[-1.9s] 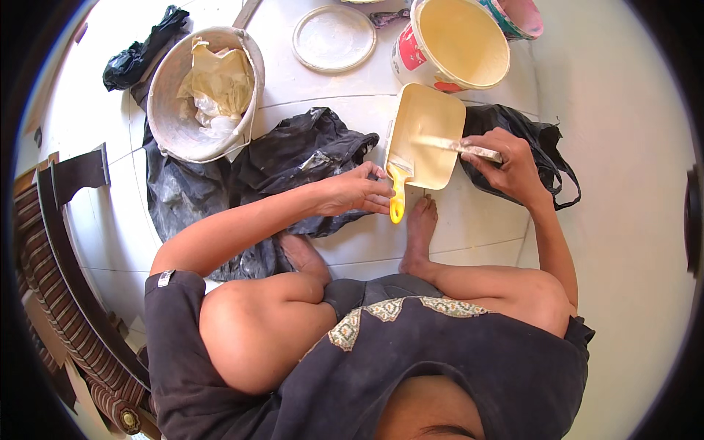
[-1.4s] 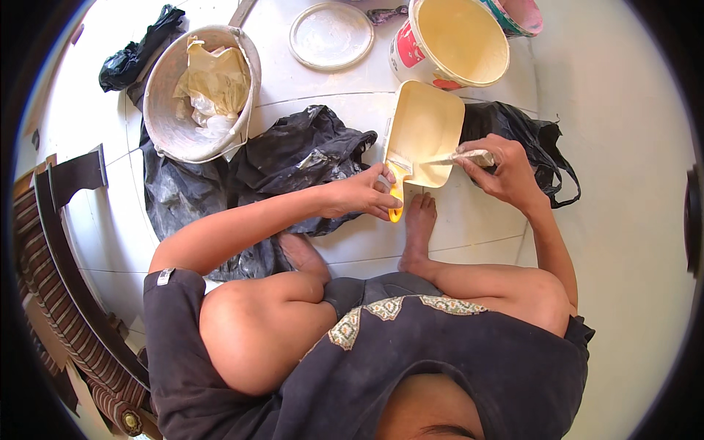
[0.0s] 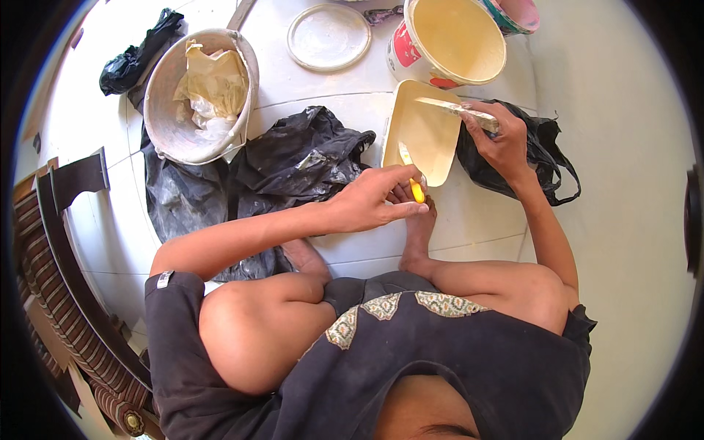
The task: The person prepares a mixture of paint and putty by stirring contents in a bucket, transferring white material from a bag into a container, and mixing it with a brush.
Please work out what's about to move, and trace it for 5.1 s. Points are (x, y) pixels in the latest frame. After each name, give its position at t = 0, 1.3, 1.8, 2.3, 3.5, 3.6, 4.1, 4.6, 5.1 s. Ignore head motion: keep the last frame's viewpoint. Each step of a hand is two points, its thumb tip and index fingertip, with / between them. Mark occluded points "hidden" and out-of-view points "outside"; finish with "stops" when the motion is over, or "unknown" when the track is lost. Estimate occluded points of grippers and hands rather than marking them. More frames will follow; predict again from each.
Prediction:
paint-coated wooden stirring stick: (458, 110) (438, 172) (434, 170) (464, 130) (470, 116) (476, 124) (476, 123) (462, 112) (470, 169)
yellow-handled paintbrush: (412, 176) (405, 133) (404, 133) (404, 146) (399, 163) stops
left hand: (422, 210)/(422, 189) (410, 138)/(404, 131) (405, 136)/(405, 133) (411, 155)/(403, 151) (409, 178)/(400, 167) (408, 177)/(399, 165) (410, 174)/(399, 162) stops
right hand: (466, 113)/(468, 102) (438, 174)/(441, 164) (434, 172)/(438, 162) (471, 137)/(475, 127) (475, 119)/(479, 110) (483, 122)/(488, 116) (480, 123)/(483, 116) (467, 114)/(471, 107) (482, 163)/(483, 162)

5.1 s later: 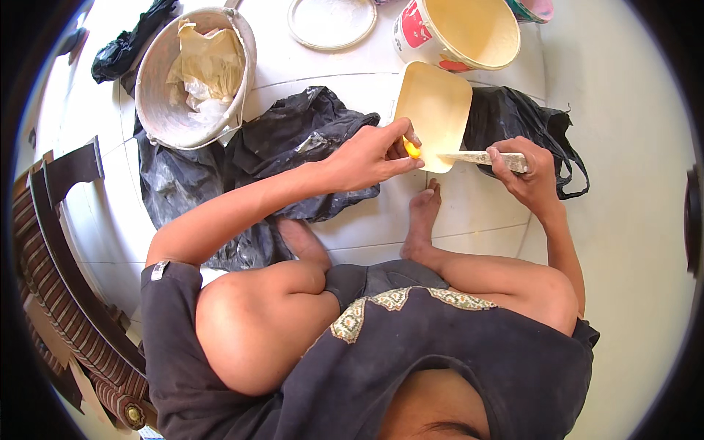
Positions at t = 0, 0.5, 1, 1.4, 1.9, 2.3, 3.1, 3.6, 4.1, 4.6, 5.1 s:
paint-coated wooden stirring stick: (482, 157) (498, 135) (501, 101) (501, 96) (471, 164) (443, 166) (472, 125) (452, 112) (456, 107) (472, 145) (481, 124)
yellow-handled paintbrush: (410, 147) (411, 148) (412, 149) (410, 150) (412, 137) (419, 121) (408, 149) (407, 159) (407, 157) stops
left hand: (418, 163)/(411, 145) (417, 165)/(412, 144) (418, 165)/(413, 144) (416, 166)/(412, 145) (419, 147)/(405, 137) (426, 125)/(407, 118) (412, 163)/(396, 146) (410, 174)/(396, 154) (410, 172)/(400, 152) (414, 160)/(397, 146) (413, 164)/(394, 150)
right hand: (494, 152)/(495, 151) (511, 131)/(513, 128) (510, 100)/(511, 95) (508, 88)/(513, 88) (477, 162)/(482, 160) (446, 169)/(449, 159) (479, 124)/(484, 117) (456, 115)/(461, 109) (460, 108)/(466, 100) (476, 139)/(481, 133) (486, 121)/(491, 115)

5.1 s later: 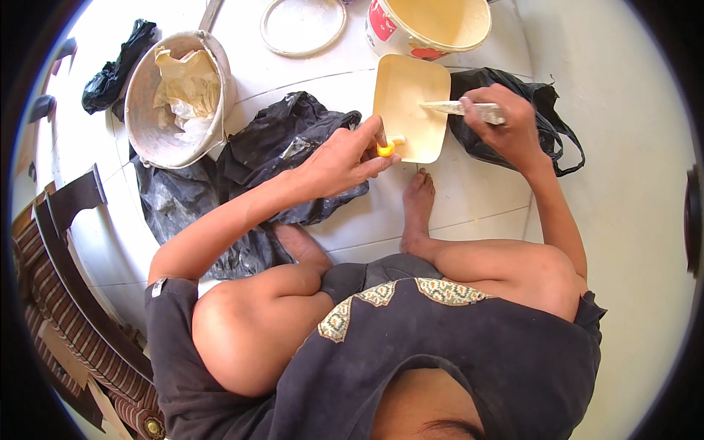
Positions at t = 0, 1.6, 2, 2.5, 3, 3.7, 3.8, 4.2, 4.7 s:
paint-coated wooden stirring stick: (462, 109) (496, 101) (536, 73) (481, 22) stops
yellow-handled paintbrush: (388, 146) (378, 108) (375, 106) (375, 106) (375, 106) (375, 106) (375, 106) (413, 123) (436, 80)
left hand: (395, 157)/(375, 146) (377, 122)/(369, 85) (366, 123)/(356, 82) (352, 136)/(348, 97) (334, 154)/(338, 126) (287, 160)/(278, 161) (285, 163)/(274, 165) (293, 159)/(281, 158) (291, 157)/(278, 155)
right hand: (465, 105)/(469, 98) (511, 82)/(510, 90) (600, 63)/(584, 63) (496, 20)/(499, 16) (397, 174)/(414, 163) (321, 169)/(333, 139) (338, 115)/(358, 75) (415, 130)/(412, 115) (446, 91)/(445, 73)

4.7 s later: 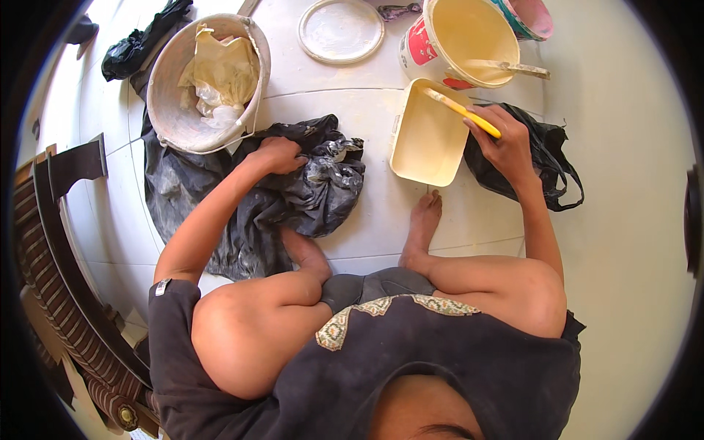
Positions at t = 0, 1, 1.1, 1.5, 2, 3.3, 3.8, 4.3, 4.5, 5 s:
yellow-handled paintbrush: (461, 111) (457, 129) (461, 120) (455, 119) (447, 119) (438, 112) (432, 162) (461, 153) (452, 167) (455, 150)
right hand: (469, 123)/(471, 107) (466, 146)/(465, 128) (469, 138)/(470, 120) (459, 133)/(460, 116) (451, 132)/(452, 116) (439, 122)/(437, 105) (439, 173)/(433, 160) (474, 160)/(472, 149) (461, 169)/(459, 159) (466, 151)/(465, 144)

